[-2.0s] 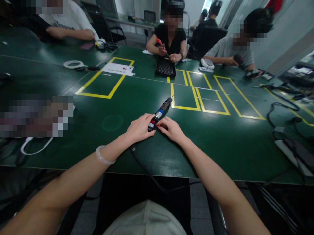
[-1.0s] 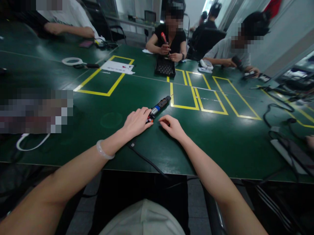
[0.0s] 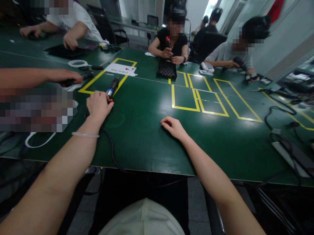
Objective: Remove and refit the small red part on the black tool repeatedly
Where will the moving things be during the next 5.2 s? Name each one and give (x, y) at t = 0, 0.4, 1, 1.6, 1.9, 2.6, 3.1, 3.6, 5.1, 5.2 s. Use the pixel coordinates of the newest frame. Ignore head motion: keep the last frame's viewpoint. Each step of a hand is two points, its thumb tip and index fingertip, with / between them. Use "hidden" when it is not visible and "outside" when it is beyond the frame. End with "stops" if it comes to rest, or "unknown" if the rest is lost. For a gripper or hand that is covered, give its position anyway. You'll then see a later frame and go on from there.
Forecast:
small red part: (111, 101) (126, 97) (158, 122) stops
left hand: (114, 102)/(108, 99) (126, 98)/(125, 97) (158, 117)/(159, 117) (159, 123)/(158, 124) (159, 124)/(158, 122) (157, 124)/(159, 122) (157, 125)/(158, 123) (157, 123)/(157, 122) (114, 101)/(102, 99) (114, 101)/(103, 99)

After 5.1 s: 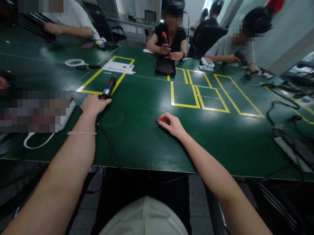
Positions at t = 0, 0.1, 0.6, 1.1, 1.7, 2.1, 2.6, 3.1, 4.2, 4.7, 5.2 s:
black corded tool with blue and silver band: (108, 89) (109, 89) (125, 94) (154, 108) (159, 111) (159, 111) (160, 111) (160, 110) (114, 89) (114, 89) (113, 92)
small red part: (158, 121) (158, 120) (157, 120) (158, 120) (156, 121) (154, 121) (152, 119) (152, 120) (113, 99) (115, 98) (138, 105)
left hand: (112, 99)/(100, 98) (112, 100)/(101, 98) (128, 107)/(121, 102) (151, 120)/(147, 111) (156, 127)/(153, 115) (156, 127)/(153, 115) (156, 125)/(153, 115) (156, 124)/(151, 115) (118, 99)/(109, 94) (119, 99)/(115, 98) (138, 107)/(138, 106)

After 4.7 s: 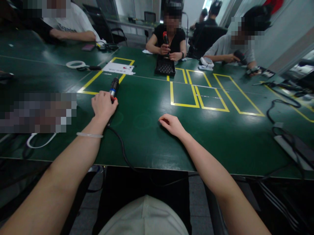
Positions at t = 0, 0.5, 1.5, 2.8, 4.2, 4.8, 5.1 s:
small red part: (115, 99) (138, 105) (156, 123) (155, 122) (155, 121) (157, 119) (155, 123)
left hand: (119, 100)/(115, 98) (137, 107)/(137, 106) (156, 123)/(155, 121) (156, 123)/(155, 121) (155, 125)/(155, 121) (154, 122)/(157, 115) (156, 127)/(157, 112)

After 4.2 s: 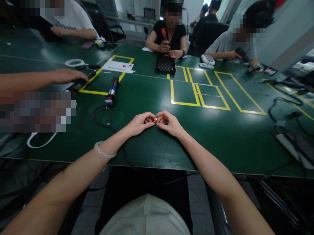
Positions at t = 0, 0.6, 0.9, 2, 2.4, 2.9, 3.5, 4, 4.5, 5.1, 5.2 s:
black corded tool with blue and silver band: (112, 91) (112, 91) (112, 91) (112, 90) (130, 97) (161, 111) (161, 112) (162, 112) (163, 111) (152, 103) (144, 100)
small red part: (156, 120) (157, 118) (156, 122) (155, 122) (157, 119) (156, 120) (153, 119) (152, 118) (155, 121) (144, 111) (138, 109)
left hand: (155, 124)/(156, 120) (155, 121)/(158, 114) (156, 126)/(158, 111) (118, 103)/(112, 95) (132, 112)/(127, 101) (153, 126)/(155, 112) (153, 126)/(156, 113) (155, 126)/(156, 114) (157, 124)/(156, 115) (147, 115)/(145, 106) (140, 112)/(137, 103)
right hand: (157, 124)/(156, 118) (159, 121)/(158, 117) (157, 123)/(157, 121) (157, 125)/(157, 121) (159, 121)/(157, 116) (158, 124)/(159, 121) (158, 125)/(156, 124) (157, 123)/(156, 123) (158, 123)/(161, 124) stops

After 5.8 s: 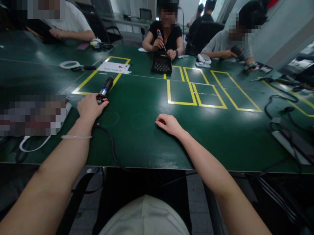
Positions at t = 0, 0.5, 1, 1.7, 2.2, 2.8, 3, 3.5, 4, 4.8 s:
small red part: (104, 99) (104, 101) (103, 100) (105, 100) (105, 98) (103, 94) (119, 96) (153, 119) stops
left hand: (109, 101)/(99, 96) (110, 104)/(99, 96) (109, 102)/(99, 97) (109, 101)/(99, 94) (107, 100)/(100, 94) (106, 96)/(102, 93) (119, 97)/(120, 97) (152, 119)/(153, 117) (151, 117)/(152, 118) (151, 121)/(151, 119)
right hand: (156, 122)/(157, 124) (157, 123)/(157, 124) (157, 123)/(157, 124) (157, 123)/(157, 124) (157, 123)/(157, 124) (157, 123)/(157, 124) (156, 123)/(157, 124) (154, 119)/(154, 120) stops

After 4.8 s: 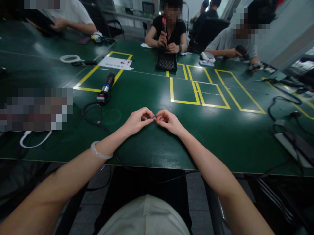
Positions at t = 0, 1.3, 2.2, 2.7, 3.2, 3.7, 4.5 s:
black corded tool with blue and silver band: (106, 87) (107, 87) (156, 108) (157, 109) (157, 108) (156, 109) (131, 94)
left hand: (155, 120)/(154, 118) (113, 102)/(105, 96) (152, 124)/(150, 112) (153, 125)/(152, 113) (155, 124)/(154, 112) (155, 123)/(154, 111) (133, 107)/(127, 98)
right hand: (156, 122)/(157, 117) (156, 124)/(156, 121) (157, 122)/(159, 120) (155, 123)/(155, 122) (156, 122)/(154, 123) (157, 123)/(154, 123) (159, 121)/(155, 118)

